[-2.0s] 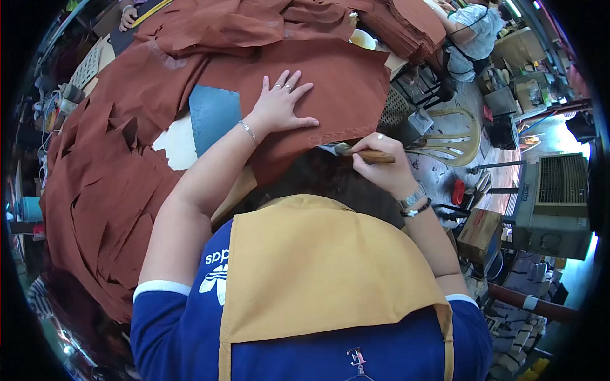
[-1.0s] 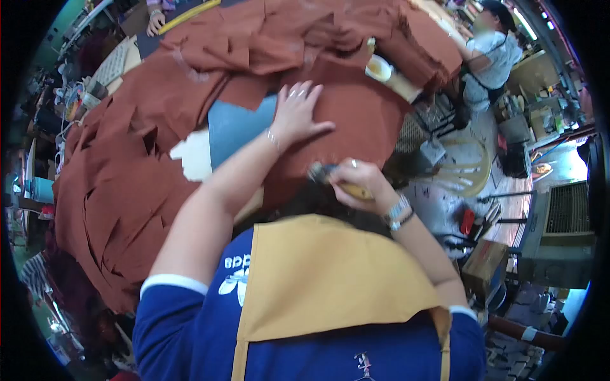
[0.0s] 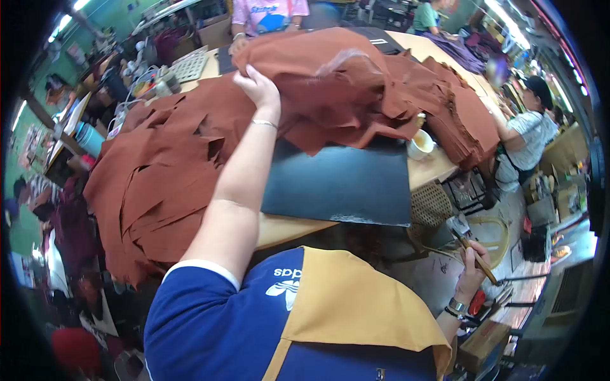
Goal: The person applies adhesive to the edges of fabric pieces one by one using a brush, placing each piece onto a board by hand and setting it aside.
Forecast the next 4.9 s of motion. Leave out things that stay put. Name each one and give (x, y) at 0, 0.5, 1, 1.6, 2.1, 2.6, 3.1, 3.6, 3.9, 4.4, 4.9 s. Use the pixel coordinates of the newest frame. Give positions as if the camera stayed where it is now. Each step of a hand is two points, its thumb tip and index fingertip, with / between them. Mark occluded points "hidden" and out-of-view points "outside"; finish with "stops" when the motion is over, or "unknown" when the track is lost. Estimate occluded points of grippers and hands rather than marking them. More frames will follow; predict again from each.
wooden-handled glue brush: (473, 251) (459, 218) (456, 216) (463, 212) (367, 208) (478, 218) (472, 176) (437, 141) (448, 153) (448, 230) (438, 238)
rust-brown fabric piece: (315, 76) (280, 97) stops
rust-brown fabric piece: hidden (128, 179) (143, 174) (274, 191) (259, 208) (349, 180) (361, 187) (357, 184) (362, 183) (367, 188) (363, 190)
left hand: (248, 65)/(240, 66) (221, 154)/(211, 129) (186, 154)/(182, 149) (354, 194)/(353, 163) (232, 172)/(230, 157) (312, 152)/(302, 127) (349, 210)/(349, 174) (346, 214)/(343, 178) (348, 212)/(344, 176) (336, 214)/(339, 177) (333, 213)/(336, 176)
right hand: (470, 250)/(472, 244) (457, 217)/(457, 212) (451, 210)/(448, 202) (448, 208)/(455, 207) (349, 224)/(360, 212) (463, 215)/(471, 216) (468, 166)/(465, 169) (430, 138)/(435, 142) (443, 152)/(445, 151) (447, 231)/(447, 227) (436, 238)/(438, 236)

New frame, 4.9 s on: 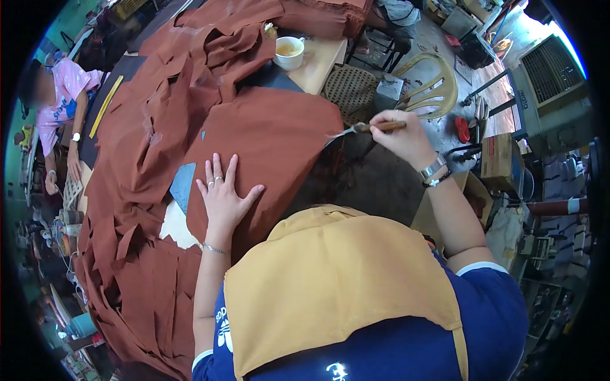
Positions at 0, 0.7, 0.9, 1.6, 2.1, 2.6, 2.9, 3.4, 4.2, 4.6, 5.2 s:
wooden-handled glue brush: (376, 127) (371, 124) (355, 131) (349, 139) (348, 141) (343, 150) (343, 155) (298, 181) (289, 191) (287, 195) (322, 156)
rust-brown fabric piece: (259, 152) (266, 148) (265, 144) (268, 136) (268, 133) (265, 135) (264, 133) hidden hidden (266, 138) (266, 132)
left hand: (260, 189)/(232, 157) (264, 171)/(241, 137) (264, 159)/(245, 125) (270, 144)/(253, 108) (272, 158)/(252, 120) (271, 163)/(243, 128) (271, 163)/(244, 127) unknown
right hand: (374, 129)/(375, 124) (364, 128)/(363, 123) (353, 137)/(351, 132) (346, 145)/(344, 138) (347, 147)/(347, 139) (336, 155)/(335, 148) (335, 161)/(333, 153) (297, 187)/(294, 180) (289, 198)/(283, 190) (289, 200)/(281, 194) (321, 160)/(314, 153)

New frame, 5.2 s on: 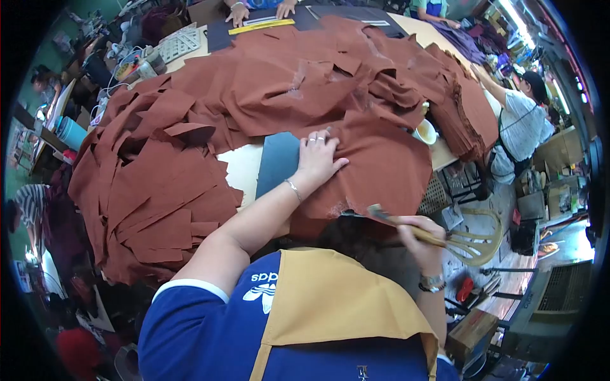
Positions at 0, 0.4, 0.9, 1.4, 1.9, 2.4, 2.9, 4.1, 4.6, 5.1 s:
wooden-handled glue brush: (405, 226) (472, 230) (467, 212) (456, 199) (473, 208) (473, 232) (448, 193) (451, 252) (444, 220) (453, 135)
rust-brown fabric piece: (362, 171) (383, 123) (197, 64) (266, 73) stops
rust-brown fabric piece: hidden hidden (107, 184) (99, 199) (161, 181) (170, 165) (164, 160) (388, 233) (348, 199) (345, 186)
left hand: (345, 163)/(335, 142) (353, 37)/(354, 43) (192, 101)/(184, 107) (111, 170)/(101, 168) (315, 141)/(316, 122) (153, 132)/(128, 128) (135, 127)/(134, 121) (330, 213)/(333, 209) (275, 166)/(270, 158) (336, 194)/(337, 155)
right hand: (402, 227)/(402, 220) (472, 231)/(474, 223) (469, 215)/(468, 205) (462, 201)/(458, 192) (473, 206)/(469, 195) (466, 221)/(465, 218) (421, 193)/(436, 192) (447, 248)/(452, 243) (435, 202)/(444, 205) (446, 131)/(447, 132)

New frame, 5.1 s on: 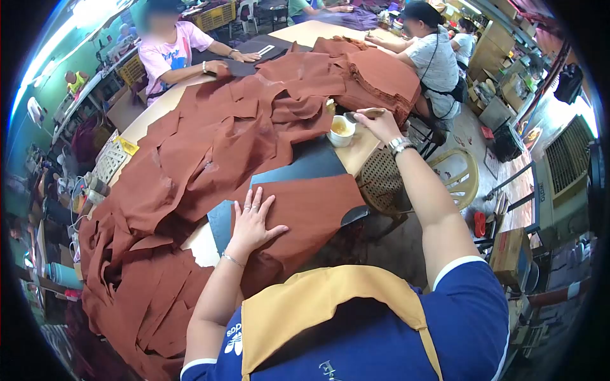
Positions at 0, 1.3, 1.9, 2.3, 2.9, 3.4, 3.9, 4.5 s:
wooden-handled glue brush: (364, 114) (381, 219) (395, 216) (392, 214) (395, 211) (368, 225) (362, 229) (350, 239)
rust-brown fabric piece: (291, 219) hidden (301, 212) (303, 207) (300, 203) stops
right hand: (355, 116)/(358, 116) (374, 221)/(375, 215) (391, 218)/(391, 214) (385, 218)/(385, 213) (386, 214)/(387, 210) (362, 229)/(365, 224) (354, 231)/(356, 227) (342, 242)/(343, 237)

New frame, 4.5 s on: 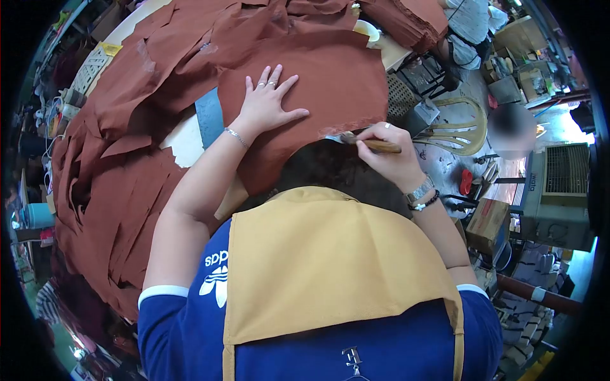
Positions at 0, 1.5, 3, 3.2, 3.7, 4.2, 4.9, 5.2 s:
wooden-handled glue brush: (371, 143) (322, 142) (303, 37) (305, 40) (368, 31) (424, 68) (409, 61) (369, 42)
rust-brown fabric piece: (305, 95) (306, 90) (226, 320) (258, 314) (240, 313) stops
rust-brown fabric piece: hidden hidden hidden hidden (100, 265) (91, 239) (96, 245) (87, 247)
left hand: (306, 116)/(293, 76) (291, 108)/(275, 77) (255, 365)/(249, 356) (297, 356)/(299, 352) (141, 269)/(117, 270) (106, 148)/(112, 147) (121, 208)/(110, 207) (85, 179)/(86, 179)
right hand: (360, 145)/(363, 139) (322, 149)/(320, 143) (304, 35)/(294, 33) (305, 39)/(295, 36) (364, 34)/(352, 27) (419, 64)/(409, 62) (401, 57)/(393, 57) (362, 54)/(357, 45)

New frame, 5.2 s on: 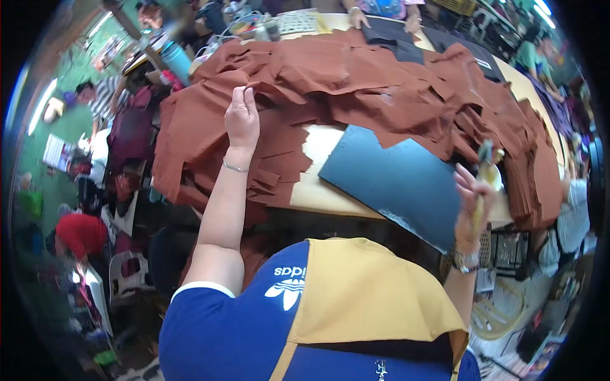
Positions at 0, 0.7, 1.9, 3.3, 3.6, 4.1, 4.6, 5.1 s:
wooden-handled glue brush: (481, 186) (514, 186) (503, 274) (506, 181) (510, 197) (472, 281) (465, 274) (458, 271)
rust-brown fabric piece: (205, 119) (441, 156) (429, 235) (410, 195) (408, 197) (416, 200) stops
left hand: (250, 89)/(248, 89) (387, 138)/(398, 128) (366, 180)/(366, 176) (375, 212)/(396, 178) (389, 211)/(401, 174) (395, 207)/(419, 178) (398, 208)/(422, 179) (401, 205)/(426, 178)
right hand: (470, 190)/(473, 182) (498, 183)/(509, 181) (485, 267)/(497, 272) (499, 177)/(501, 179) (505, 196)/(508, 195) (471, 279)/(473, 277) (461, 270)/(465, 269) (453, 268)/(457, 266)

